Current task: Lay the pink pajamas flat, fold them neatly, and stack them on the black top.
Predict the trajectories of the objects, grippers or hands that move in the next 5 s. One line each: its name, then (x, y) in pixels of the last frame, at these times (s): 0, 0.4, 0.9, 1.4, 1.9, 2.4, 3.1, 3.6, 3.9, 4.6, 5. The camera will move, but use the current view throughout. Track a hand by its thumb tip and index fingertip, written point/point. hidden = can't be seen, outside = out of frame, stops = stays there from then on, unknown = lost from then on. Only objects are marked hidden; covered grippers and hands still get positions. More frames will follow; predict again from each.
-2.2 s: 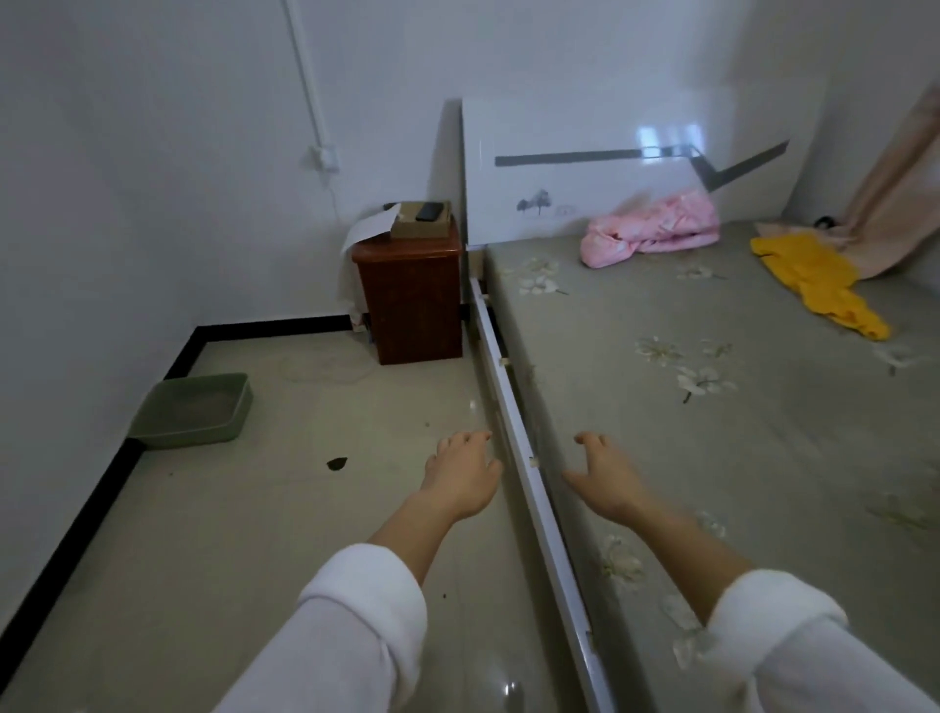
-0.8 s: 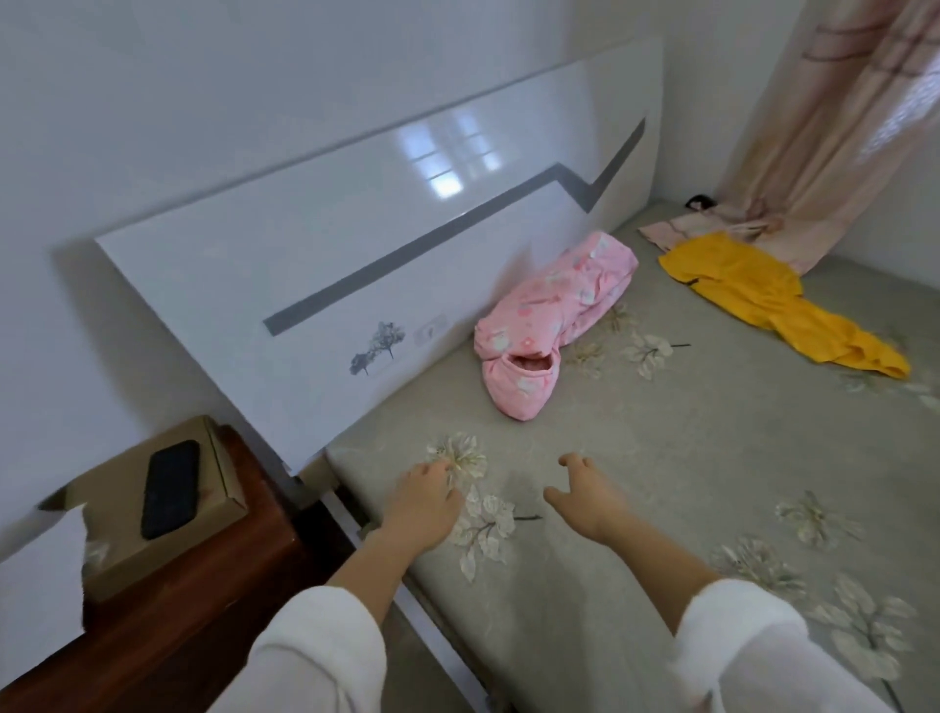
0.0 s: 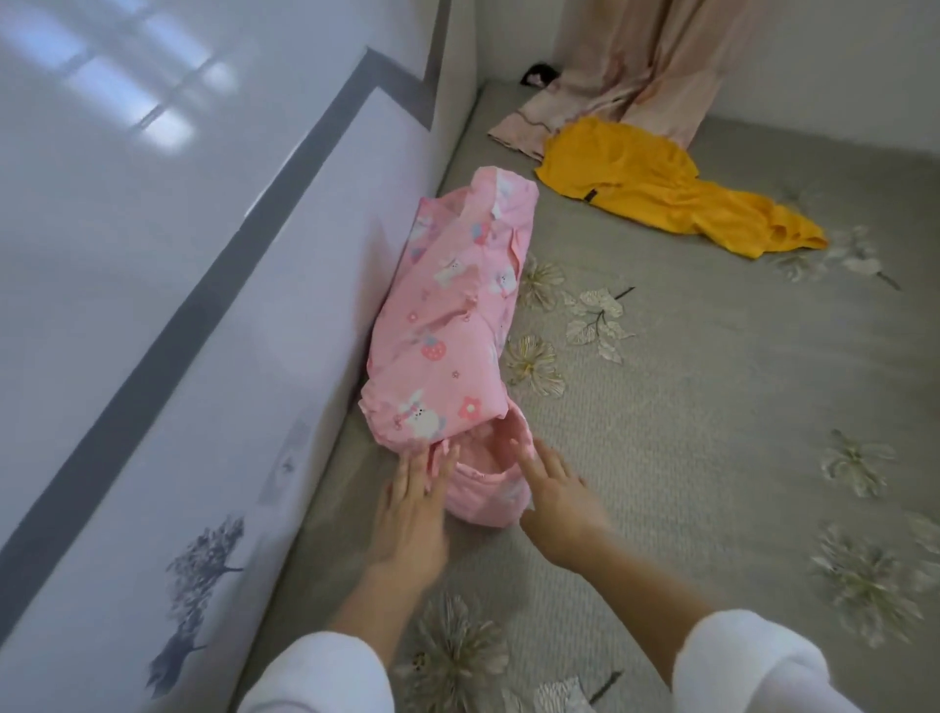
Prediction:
pink patterned hooded pajamas: (452, 331) (474, 365) (629, 496) (918, 615) (837, 640) (729, 636) (804, 612) (768, 606) (754, 602) (769, 565) (837, 599)
left hand: (433, 510)/(441, 435) (451, 549)/(464, 453) (684, 657)/(681, 556) outside (751, 712)/outside outside/(741, 661) (819, 676)/(801, 602) (806, 555)/(775, 500) (726, 493)/(676, 468) (831, 570)/(811, 519) outside
right hand: (528, 505)/(517, 434) (551, 532)/(559, 523) (870, 641)/(852, 627) outside outside outside outside (880, 587)/(877, 537) (936, 545)/outside (904, 588)/(894, 539) outside

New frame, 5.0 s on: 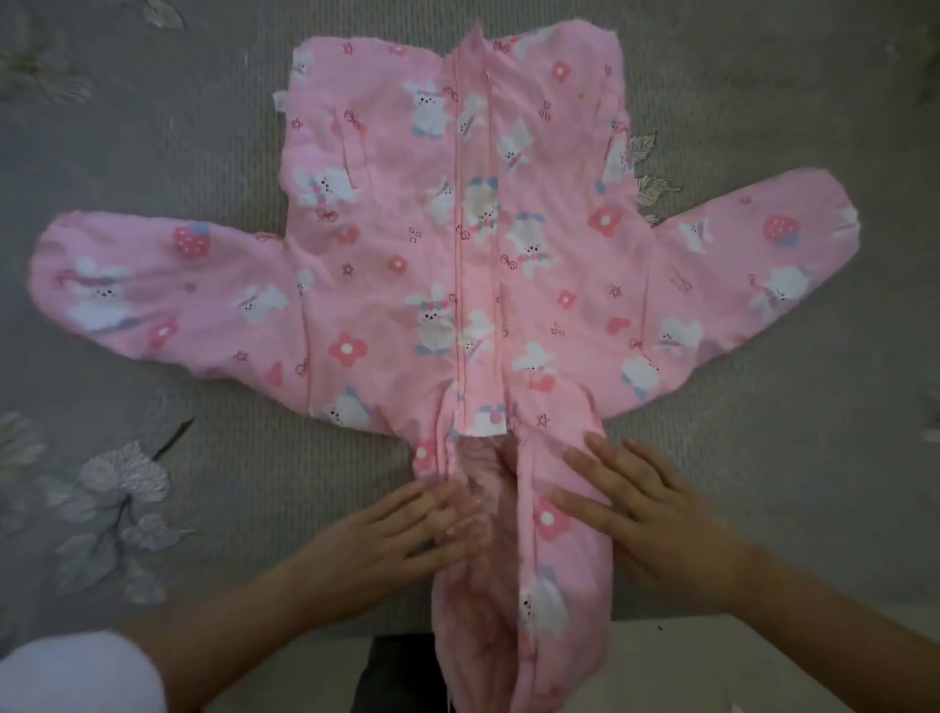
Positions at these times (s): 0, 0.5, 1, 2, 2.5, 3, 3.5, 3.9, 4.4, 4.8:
pink patterned hooded pajamas: (473, 279) (471, 271) (467, 235) (480, 220) (465, 223) (444, 236) (452, 235) (455, 238) (455, 242) (454, 247)
left hand: (408, 543)/(481, 523) (415, 410)/(416, 414) (511, 309)/(536, 233) (517, 286)/(509, 208) (512, 285)/(501, 209) (382, 274)/(292, 241) (147, 258)/(134, 265) (428, 249)/(415, 181) (436, 235)/(435, 176) (393, 453)/(423, 340)
right hand: (603, 538)/(548, 478) (583, 430)/(595, 442) (545, 264)/(564, 295) (699, 172)/(697, 155) (523, 205)/(526, 155) (446, 252)/(487, 176) (441, 251)/(482, 173) (442, 250)/(482, 173) (442, 245)/(479, 168) (520, 428)/(495, 331)

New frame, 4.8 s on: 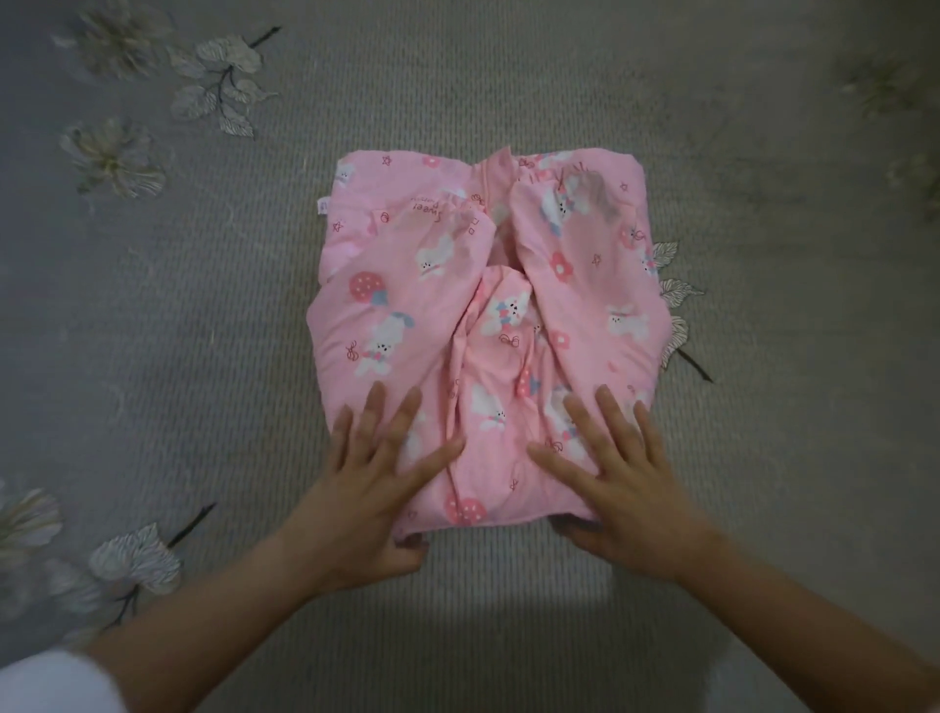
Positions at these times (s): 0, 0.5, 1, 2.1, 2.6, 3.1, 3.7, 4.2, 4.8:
pink patterned hooded pajamas: (492, 345) (502, 373) (560, 463) (518, 429) (516, 441) (724, 602) hidden hidden hidden
left hand: (419, 554)/(457, 436) (425, 509)/(436, 489) (462, 413)/(489, 336) (476, 375)/(476, 326) (398, 391)/(331, 340) (496, 492)/(470, 447) unknown
right hand: (552, 532)/(530, 432) (588, 482)/(536, 441) (681, 477)/(625, 462) (609, 389)/(597, 344) (623, 407)/(676, 383) outside unknown

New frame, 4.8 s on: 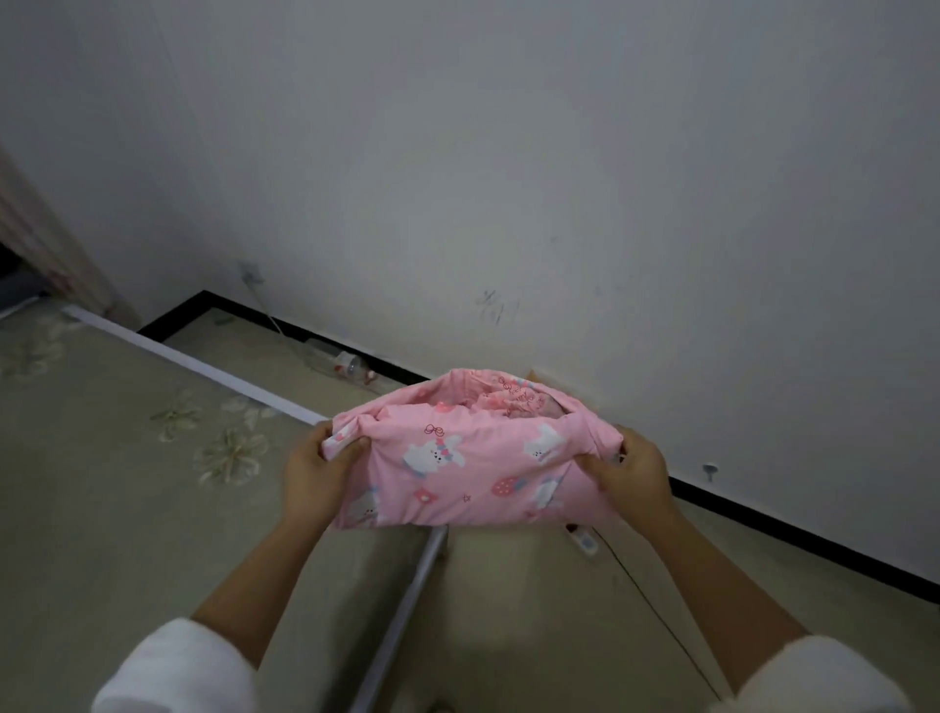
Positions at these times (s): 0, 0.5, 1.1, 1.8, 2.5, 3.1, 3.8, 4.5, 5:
pink patterned hooded pajamas: (473, 456) (458, 293) (338, 257) (128, 207) outside outside outside outside outside
left hand: (367, 440)/(359, 430) (388, 285)/(387, 282) (281, 254)/(272, 263) (52, 212)/(49, 213) outside outside outside outside outside
right hand: (576, 457)/(585, 440) (524, 284)/(529, 277) (380, 234)/(378, 229) (169, 180)/(166, 177) outside outside outside outside outside

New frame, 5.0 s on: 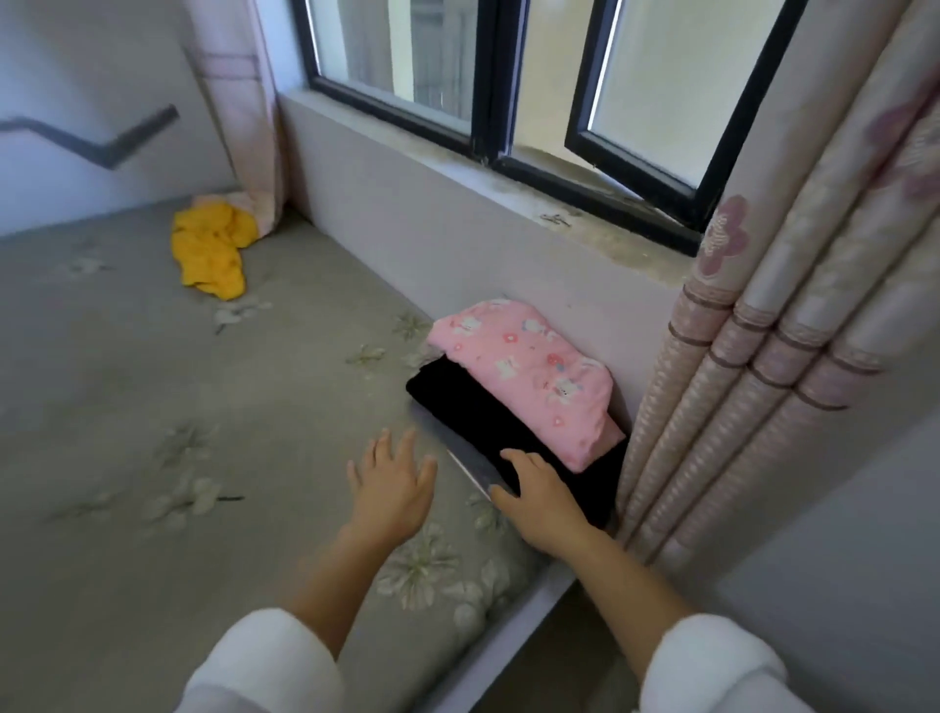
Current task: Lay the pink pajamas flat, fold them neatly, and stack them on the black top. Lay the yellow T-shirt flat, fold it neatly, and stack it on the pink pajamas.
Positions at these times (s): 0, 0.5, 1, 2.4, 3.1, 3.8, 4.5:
left hand: (429, 451)/(408, 422) outside unknown
right hand: (489, 481)/(499, 446) outside/(96, 699) unknown

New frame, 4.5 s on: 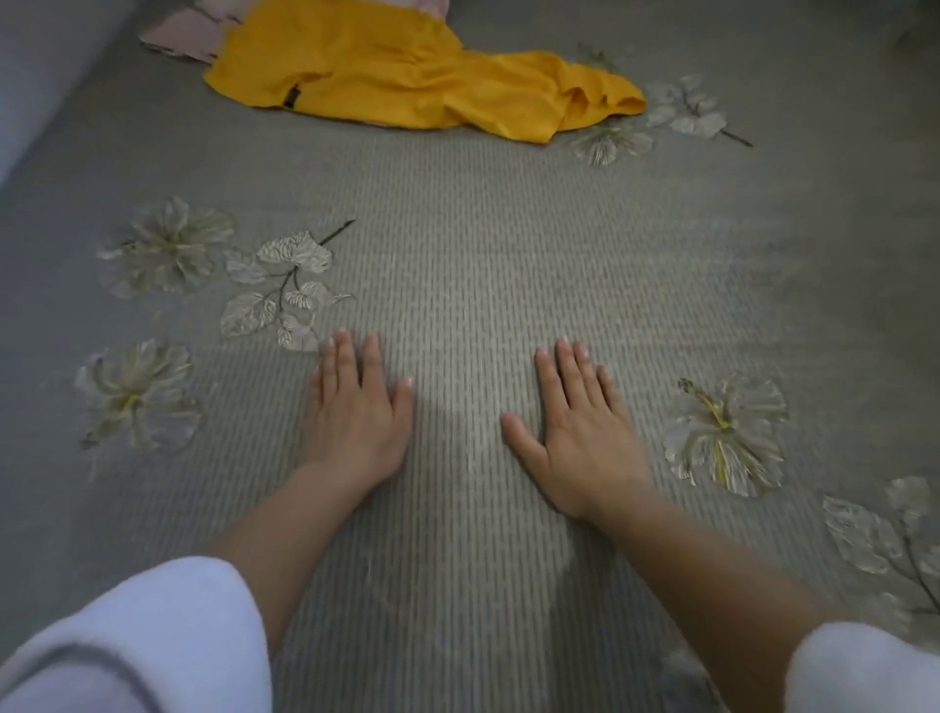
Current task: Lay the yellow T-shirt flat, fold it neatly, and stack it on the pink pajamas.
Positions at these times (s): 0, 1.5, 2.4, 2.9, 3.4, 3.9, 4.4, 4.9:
yellow T-shirt: (411, 76) (459, 216) (519, 691) outside outside outside outside hidden
left hand: (402, 371)/(360, 326) (426, 265)/(426, 231) outside outside outside outside unknown
right hand: (510, 408)/(551, 340) (516, 389)/(510, 383) outside outside outside outside unknown

